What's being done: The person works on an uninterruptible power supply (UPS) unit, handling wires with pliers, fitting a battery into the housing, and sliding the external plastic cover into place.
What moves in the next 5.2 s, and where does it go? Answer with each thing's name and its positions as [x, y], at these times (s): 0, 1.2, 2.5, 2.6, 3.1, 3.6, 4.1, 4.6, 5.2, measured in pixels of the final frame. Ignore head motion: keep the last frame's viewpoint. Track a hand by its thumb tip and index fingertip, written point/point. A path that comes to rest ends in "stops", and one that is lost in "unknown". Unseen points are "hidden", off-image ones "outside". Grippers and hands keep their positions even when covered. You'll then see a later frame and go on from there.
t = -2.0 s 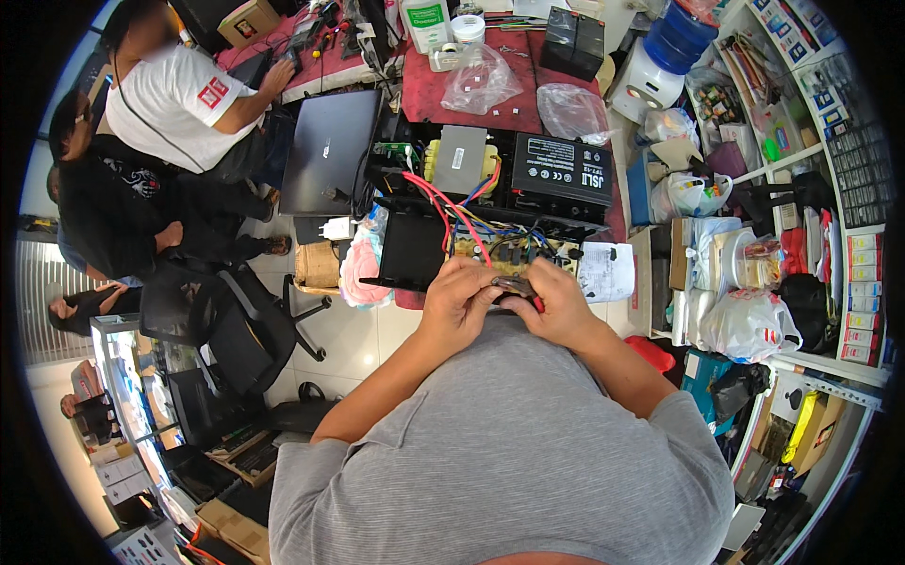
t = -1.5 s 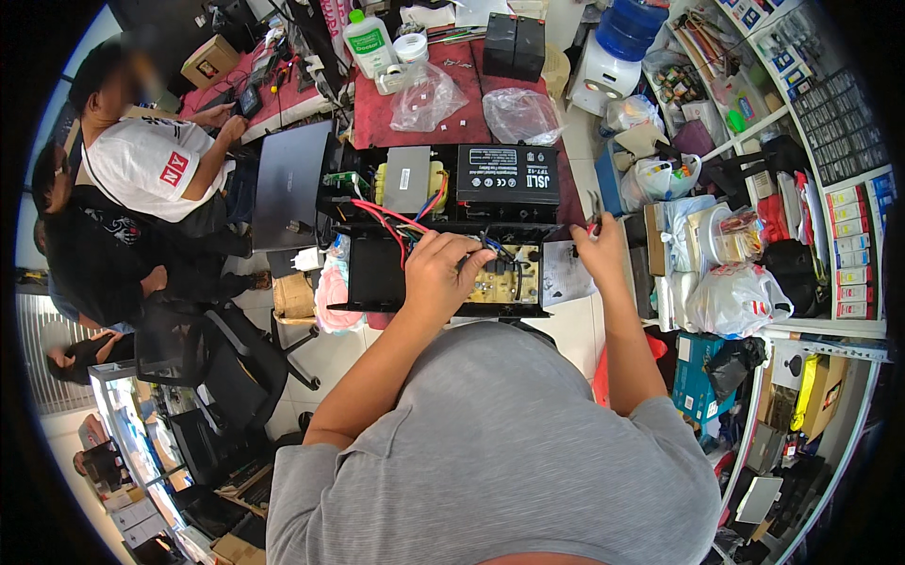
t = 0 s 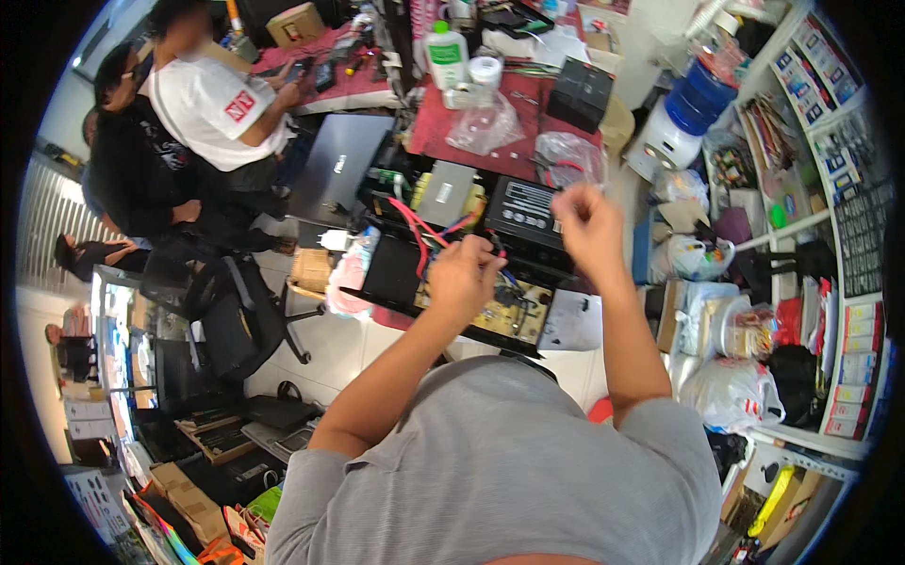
red battery wire: [436, 237] [483, 241] [496, 239] [498, 240] [499, 238] [499, 239] [502, 238] [487, 243] [494, 242]
black JSLII battery: [529, 212] [529, 212] [542, 212] stops
left hand: [502, 259]/[489, 248] [480, 247]/[475, 223] [512, 213]/[530, 184] [514, 216]/[531, 186] [526, 220]/[534, 179] [527, 220]/[533, 178] [524, 221]/[530, 177] stops
right hand: [554, 204]/[565, 203] [522, 244]/[526, 245] [530, 244]/[528, 238] [531, 244]/[528, 239] [533, 243]/[528, 237] [530, 241]/[536, 240] [532, 242]/[536, 247] [521, 237]/[525, 236] [526, 245]/[532, 243]

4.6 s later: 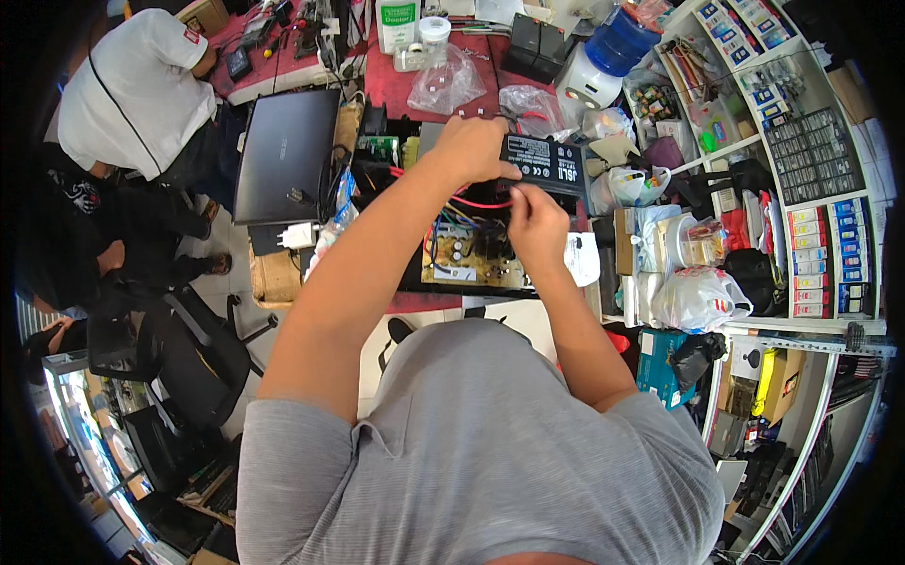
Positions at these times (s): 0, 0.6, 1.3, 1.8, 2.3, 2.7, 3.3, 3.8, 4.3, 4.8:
red battery wire: [481, 205] [486, 201] [501, 204] [489, 199] [471, 198] [487, 201] stops
left hand: [510, 176]/[498, 133] [512, 178]/[499, 131] [538, 187]/[523, 149] [528, 178]/[513, 135] [506, 175]/[495, 128] stops
right hand: [515, 191]/[518, 190] [517, 198]/[523, 195] [544, 198]/[546, 194] [537, 187]/[540, 186] [516, 194]/[520, 192] [523, 199]/[526, 199] [523, 196]/[525, 195] [521, 196]/[523, 196] [520, 192]/[523, 191] [519, 199]/[522, 201]

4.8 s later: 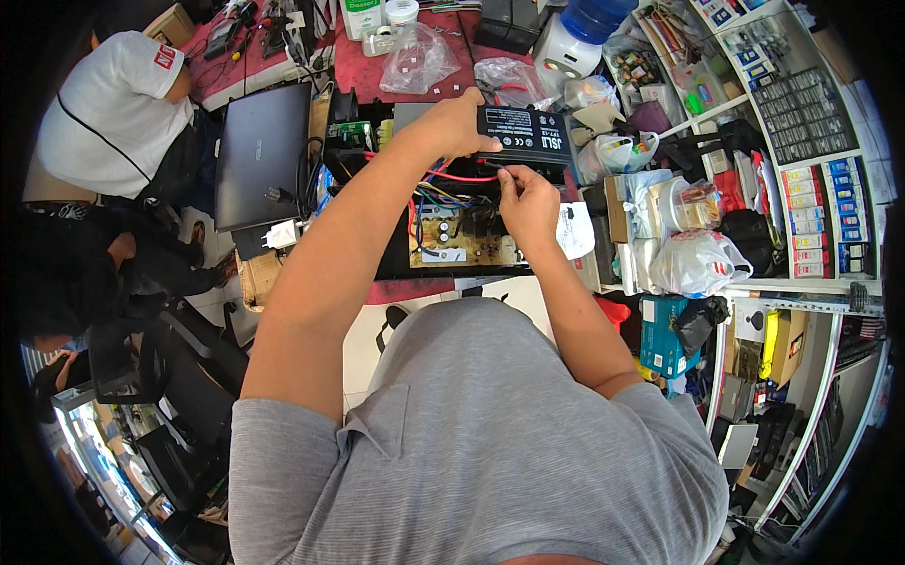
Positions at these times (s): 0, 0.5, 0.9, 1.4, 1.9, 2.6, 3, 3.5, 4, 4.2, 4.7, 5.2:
black UPS cover with circuit board: [441, 237] [441, 237] [441, 237] [441, 237] [439, 240] [455, 249] [462, 208] [466, 139] [457, 116] [456, 120] [462, 123] [463, 127]
left hand: [493, 148]/[476, 106] [491, 148]/[476, 105] [489, 150]/[472, 103] [308, 228]/[285, 197] [341, 281]/[338, 273] [318, 257]/[316, 241] [343, 248]/[288, 189] [332, 69]/[322, 52] [336, 58]/[336, 49] [335, 65]/[333, 59] [341, 105]/[328, 79] [341, 107]/[329, 91]
right hand: [502, 173]/[505, 175] [498, 170]/[501, 173] [562, 157]/[565, 151] [562, 266]/[566, 237] [535, 278]/[536, 265] [588, 233]/[582, 246] [604, 187]/[591, 195] [598, 135]/[602, 111] [573, 93]/[570, 81] [569, 94]/[572, 82] [572, 136]/[584, 118] [579, 138]/[582, 119]

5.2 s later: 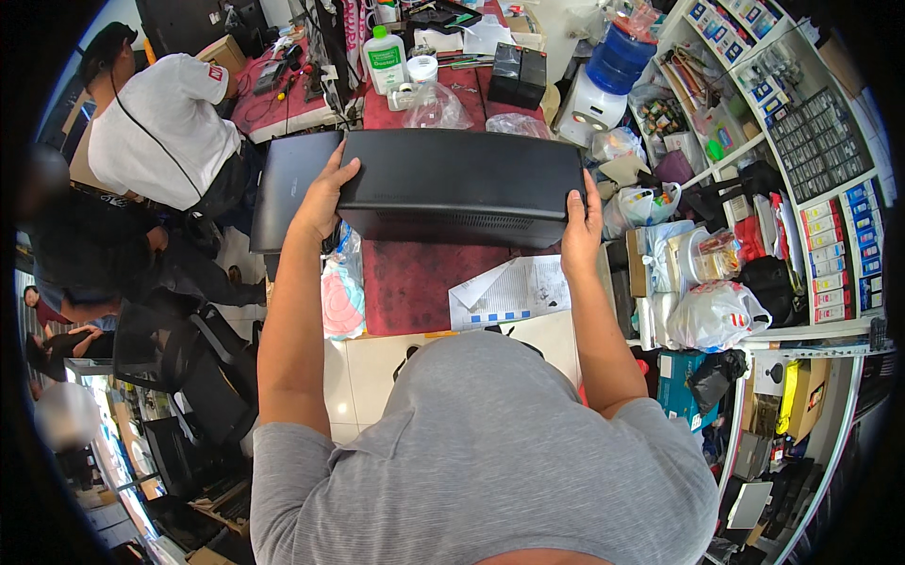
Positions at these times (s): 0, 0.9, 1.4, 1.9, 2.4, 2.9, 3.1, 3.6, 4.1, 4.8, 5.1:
black UPS cover with circuit board: [461, 181] [440, 187] [426, 193] [424, 194] [455, 186] [459, 177] [459, 176] [464, 176] [462, 179] [444, 279] [445, 299]
left hand: [358, 159]/[352, 143] [311, 183]/[331, 176] [303, 182]/[317, 176] [296, 188]/[309, 183] [306, 189]/[330, 184] [330, 207]/[350, 190] [345, 206]/[353, 187] [372, 208]/[360, 183] [373, 214]/[348, 184] [347, 297]/[337, 281] [344, 295]/[337, 283]
right hand: [574, 190]/[580, 171] [526, 247]/[543, 233] [524, 249]/[535, 247] [521, 255]/[535, 249] [571, 214]/[571, 196] [584, 198]/[585, 194] [589, 191]/[594, 187] [589, 169]/[594, 176] [588, 171]/[594, 176] [556, 310]/[567, 305] [544, 319]/[549, 316]

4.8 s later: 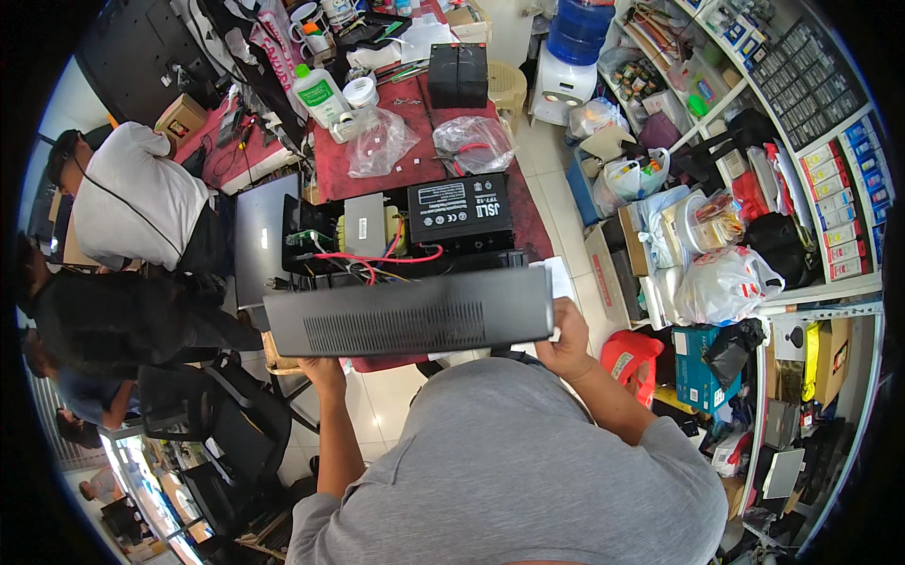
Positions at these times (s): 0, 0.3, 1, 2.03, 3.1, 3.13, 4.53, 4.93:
black UPS cover with circuit board: [410, 312] [424, 326] [425, 321] [420, 327] stops
black front panel with green board and white cable: [371, 31] [371, 31] [371, 31] [371, 31] [371, 31] [371, 31] [371, 17] [427, 36]
small black plastic cover piece: hidden hidden hidden hidden hidden hidden [363, 19] [424, 41]
left hand: [331, 337]/[318, 324] [329, 335]/[321, 323] [341, 342]/[321, 329] [431, 397]/[424, 393] [575, 439]/[574, 446] [576, 438]/[575, 445] [494, 493]/[487, 497] [462, 151]/[402, 101]
right hand: [530, 327]/[541, 321] [526, 332]/[529, 330] [531, 326]/[527, 321] [571, 228]/[569, 224] [381, 50]/[382, 60] [378, 51]/[379, 62] [385, 29]/[385, 35] [472, 47]/[470, 53]

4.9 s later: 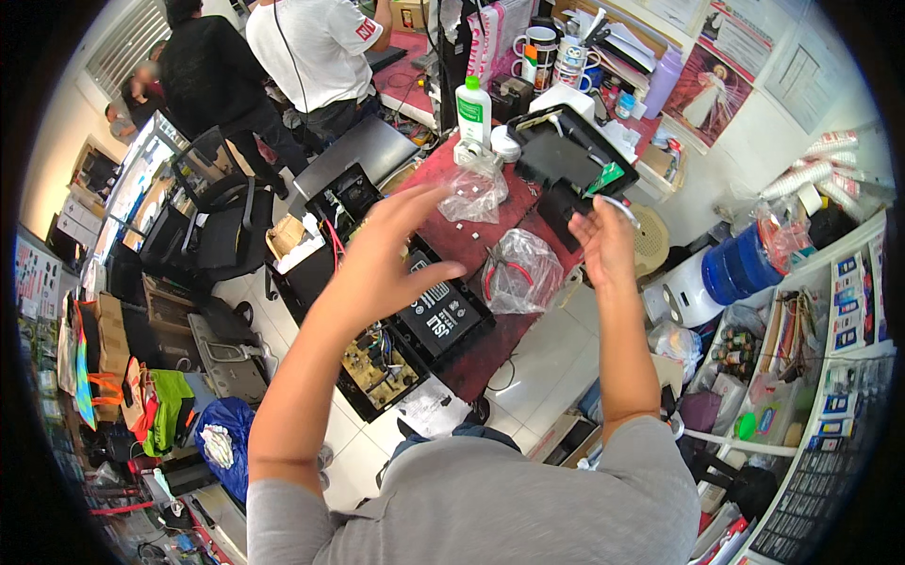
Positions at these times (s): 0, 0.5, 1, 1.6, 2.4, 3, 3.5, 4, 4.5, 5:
black front panel with green board and white cable: [571, 153] [568, 247] [583, 268] [614, 297] [561, 375] [437, 431] [412, 460] [429, 464] [417, 457] [414, 455]
small black plastic cover piece: [557, 155] [555, 255] [558, 265] [501, 225] [488, 232] stops
left hand: [452, 273]/[445, 193] [528, 303]/[539, 246] [545, 290]/[529, 233] [487, 242]/[475, 207] [502, 399]/[499, 312] [389, 449]/[397, 403] [386, 487]/[389, 420] [413, 501]/[402, 431] [406, 496]/[384, 431] [401, 489]/[383, 428]
right hand: [601, 197]/[595, 200] [570, 298]/[571, 296] [587, 318]/[589, 313] [615, 345]/[614, 344] [634, 404]/[633, 371] [502, 420]/[513, 403] [446, 423]/[451, 416] [437, 414]/[427, 396] [400, 398]/[401, 392] [395, 392]/[398, 388]

